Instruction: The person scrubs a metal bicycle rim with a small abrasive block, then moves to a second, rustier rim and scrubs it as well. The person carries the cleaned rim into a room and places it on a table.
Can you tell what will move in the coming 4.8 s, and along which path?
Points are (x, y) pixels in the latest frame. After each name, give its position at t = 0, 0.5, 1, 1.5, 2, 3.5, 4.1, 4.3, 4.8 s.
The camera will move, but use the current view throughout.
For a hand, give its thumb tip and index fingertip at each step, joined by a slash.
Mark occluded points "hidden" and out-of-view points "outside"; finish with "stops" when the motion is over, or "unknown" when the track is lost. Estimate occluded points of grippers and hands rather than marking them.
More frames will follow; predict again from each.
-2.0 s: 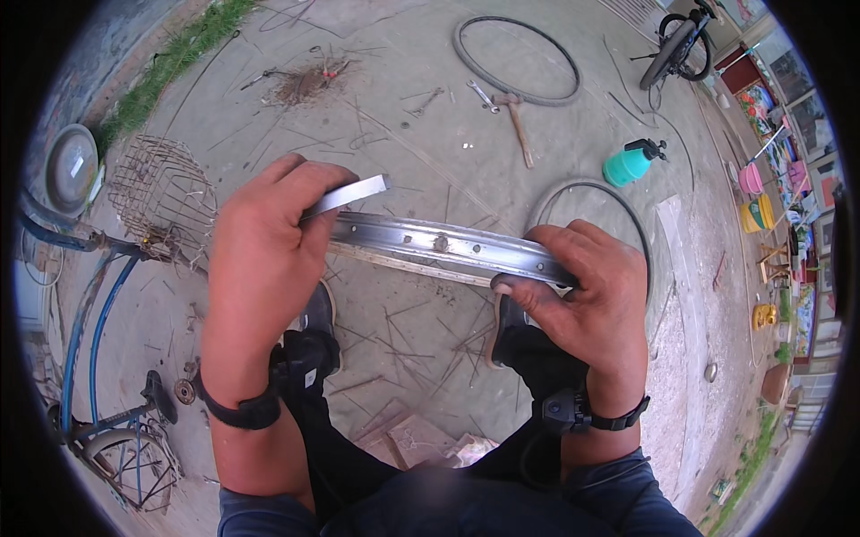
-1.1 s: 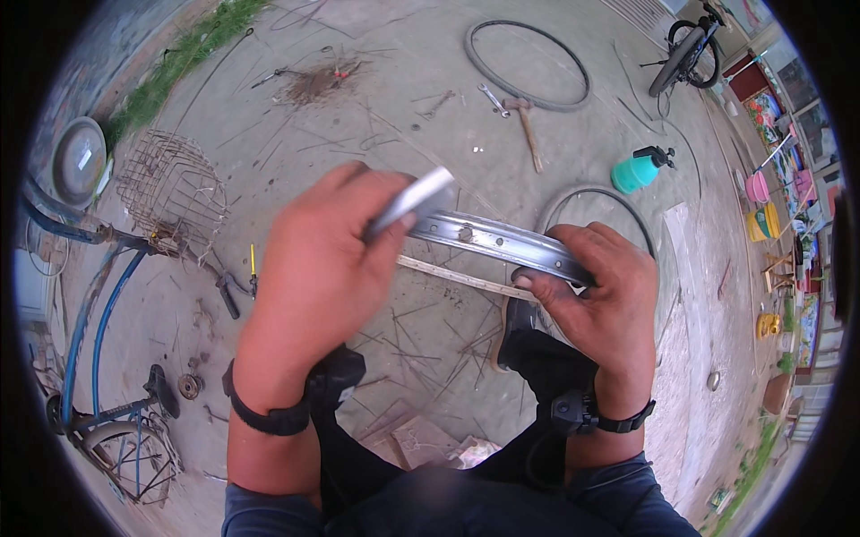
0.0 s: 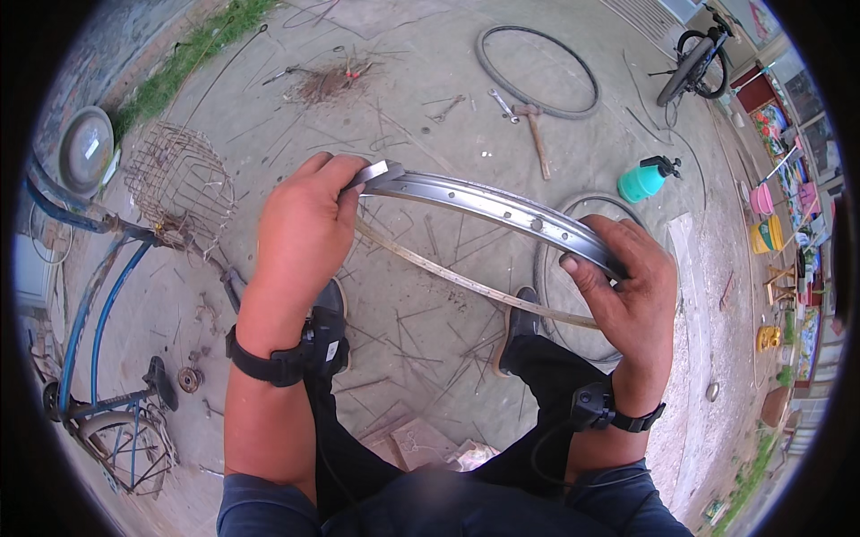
small gray abrasive block: (375, 175) (375, 173) (324, 178) (342, 184) (350, 186) (348, 171) (352, 169) stops
left hand: (353, 188)/(360, 171) (350, 186)/(366, 166) (309, 190)/(311, 177) (327, 196)/(335, 179) (337, 200)/(345, 175) (352, 189)/(349, 152) (353, 185)/(351, 153) stops

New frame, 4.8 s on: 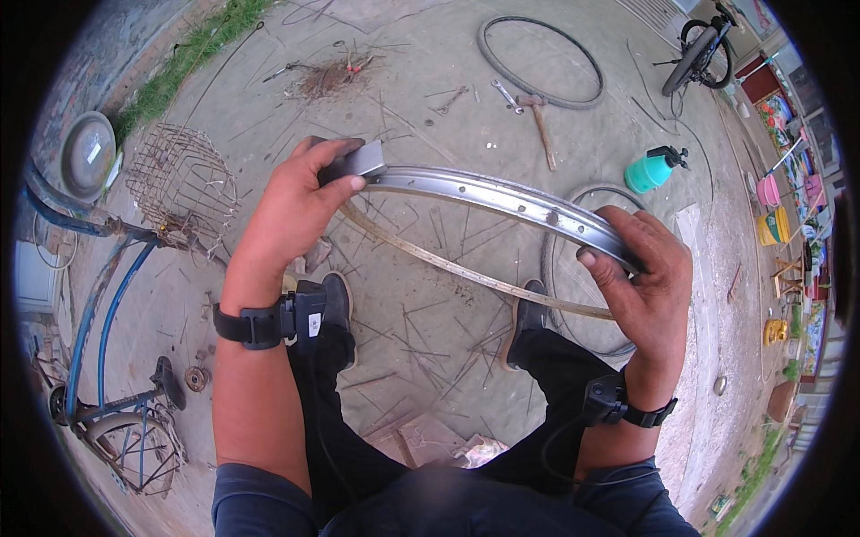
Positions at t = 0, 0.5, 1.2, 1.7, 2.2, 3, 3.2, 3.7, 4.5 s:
silver metal bicycle rim: (480, 192) (477, 194) (476, 196) (473, 200) (482, 202) (489, 195) (489, 192) (490, 184) (517, 140)
small gray abrasive block: (355, 162) (364, 161) (359, 162) (348, 164) (340, 157) (347, 184) (375, 182) (316, 164) (239, 176)
left hand: (357, 183)/(357, 146) (370, 187)/(370, 145) (367, 188)/(366, 145) (354, 187)/(353, 146) (342, 176)/(336, 146) (341, 175)/(348, 180) (367, 177)/(378, 178) (324, 178)/(317, 156) (251, 154)/(257, 153)
right hand: (579, 260)/(602, 219) (576, 262)/(598, 220) (576, 264)/(599, 217) (580, 260)/(590, 226) (581, 260)/(593, 226) (586, 255)/(602, 220) (586, 254)/(599, 221) (587, 248)/(605, 209) (712, 222)/(696, 209)

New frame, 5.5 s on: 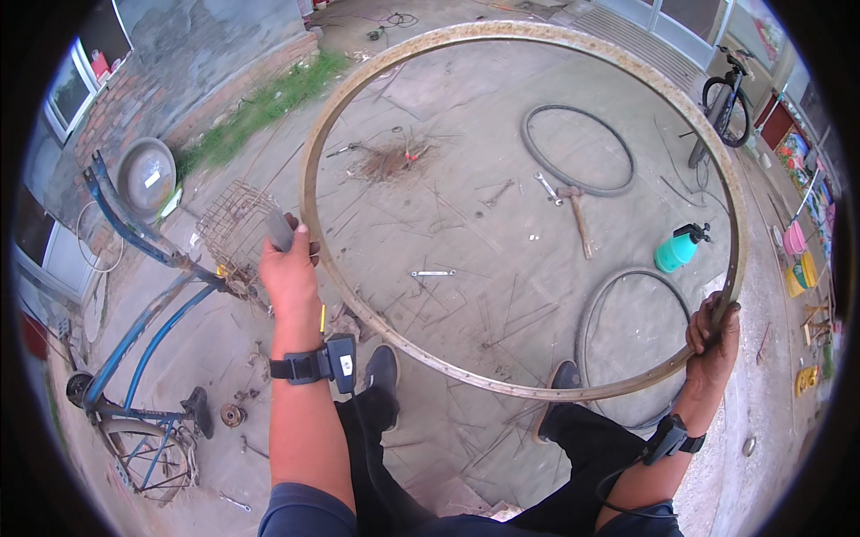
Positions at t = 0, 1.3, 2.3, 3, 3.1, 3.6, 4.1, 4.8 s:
silver metal bicycle rim: (524, 209) (521, 219) (506, 237) (498, 233) (498, 233) (499, 231) (504, 236) (507, 240)
small gray abrasive block: (279, 230) (303, 220) (361, 226) (410, 234) (423, 235) (443, 240) (481, 255) (492, 265)
left hand: (304, 225)/(297, 221) (327, 220)/(315, 205) (385, 232)/(380, 221) (429, 235)/(430, 235) (438, 238)/(439, 238) (454, 246)/(453, 253) (486, 266)/(477, 261) (494, 278)/(485, 264)
right hand: (738, 309)/(709, 301) (642, 317)/(650, 320) (602, 314)/(607, 315) (592, 308)/(597, 309) (590, 309)/(597, 310) (587, 309)/(596, 310) (580, 310)/(591, 314) (575, 310)/(592, 312)

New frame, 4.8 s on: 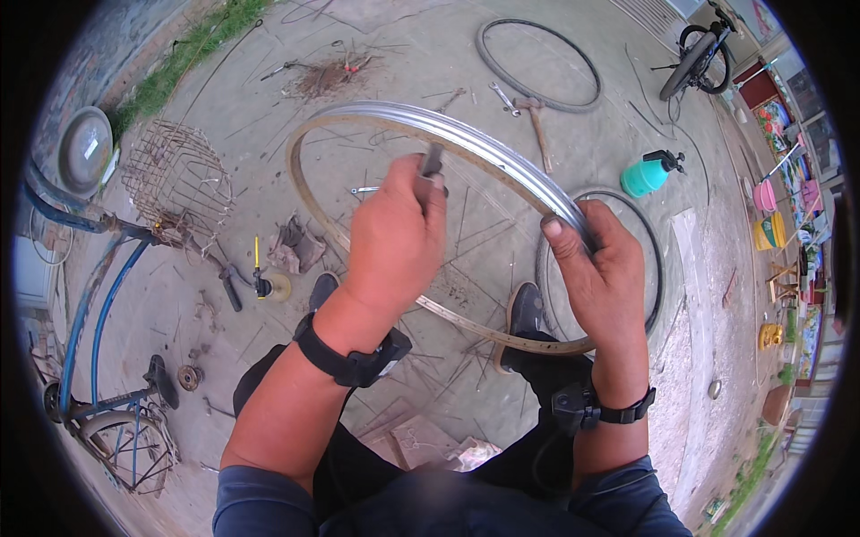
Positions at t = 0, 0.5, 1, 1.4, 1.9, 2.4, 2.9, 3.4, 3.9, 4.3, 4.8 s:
silver metal bicycle rim: (449, 132) (450, 132) (451, 135) (453, 135) (460, 133) (458, 135) (461, 133) (464, 133) stops
small gray abrasive block: (430, 165) (438, 168) (423, 178) (408, 177) (404, 175) (407, 167) (407, 162) (416, 155) (424, 158) stops
left hand: (434, 181)/(421, 164) (442, 186)/(427, 170) (442, 187)/(433, 173) (437, 183)/(418, 184) (431, 183)/(405, 171) (442, 182)/(416, 164) (447, 179)/(413, 159) (416, 173)/(399, 150) (410, 173)/(425, 138) stops

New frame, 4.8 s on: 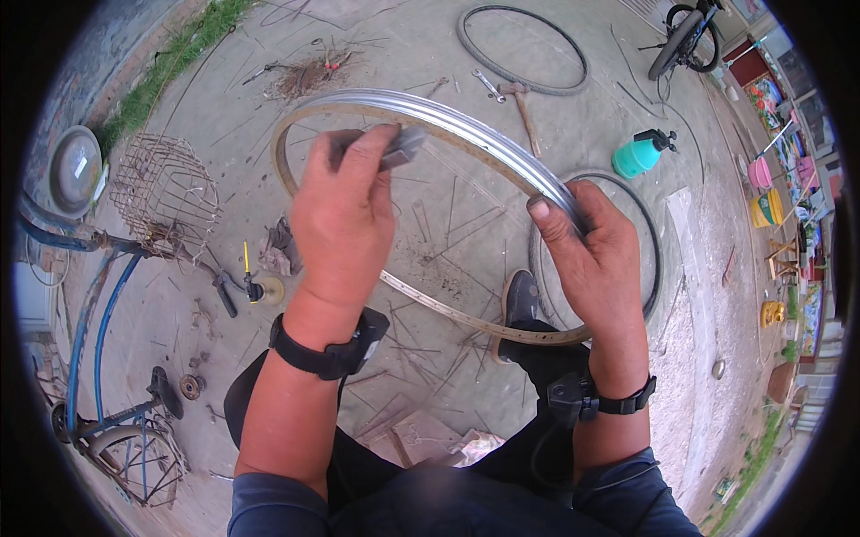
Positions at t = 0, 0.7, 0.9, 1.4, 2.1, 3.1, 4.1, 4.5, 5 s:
silver metal bicycle rim: (438, 117) (452, 115) (475, 81) (517, 180) (518, 182) (480, 98) (511, 118) (672, 238) (619, 55)
small gray abrasive block: (398, 148) (364, 143) (218, 125) (178, 164) (214, 159) (411, 290) (153, 391) (110, 312) (122, 96)
left hand: (378, 167)/(393, 128) (370, 151)/(364, 122) (253, 130)/(242, 120) (205, 160)/(200, 152) (243, 163)/(235, 148) (419, 299)/(412, 293) (159, 411)/(153, 409) (111, 332)/(107, 334) (125, 93)/(122, 114)
right hand: (527, 204)/(549, 213) (539, 201)/(557, 212) (586, 175)/(597, 186) (632, 168)/(629, 174) (623, 169)/(620, 165) (552, 11)/(557, 22) (647, 174)/(650, 203) (720, 266)/(717, 290) (675, 63)/(684, 86)

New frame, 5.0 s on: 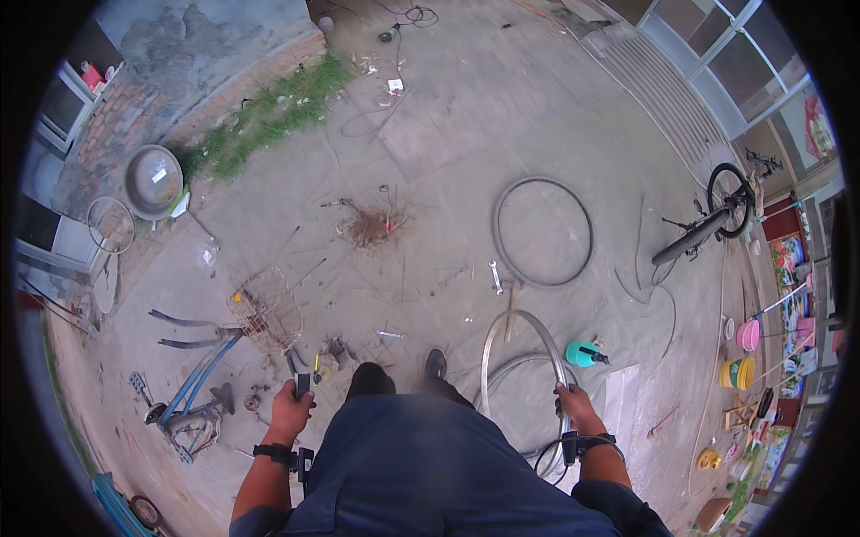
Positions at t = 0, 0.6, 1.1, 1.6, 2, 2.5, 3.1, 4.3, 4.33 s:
silver metal bicycle rim: (527, 369) (533, 282) (506, 197) (473, 108) (461, 106) (408, 110) (281, 90) (160, 146) (156, 149)
small gray abrasive block: (302, 384) (310, 295) (286, 245) (311, 211) (307, 201) (270, 197) (197, 217) (151, 243) (149, 245)
left hand: (311, 394)/(305, 391) (315, 301)/(309, 300) (294, 248)/(290, 250) (321, 210)/(315, 215) (318, 197)/(312, 205) (279, 190)/(275, 200) (201, 210)/(201, 216) (153, 232)/(154, 241) (151, 234)/(152, 243)
right hand: (557, 384)/(555, 395) (561, 294)/(563, 307) (540, 191)/(545, 204) (487, 107)/(495, 115) (476, 102)/(486, 108) (440, 94)/(449, 100) (290, 75)/(298, 77) (159, 135)/(167, 131) (155, 138)/(163, 133)

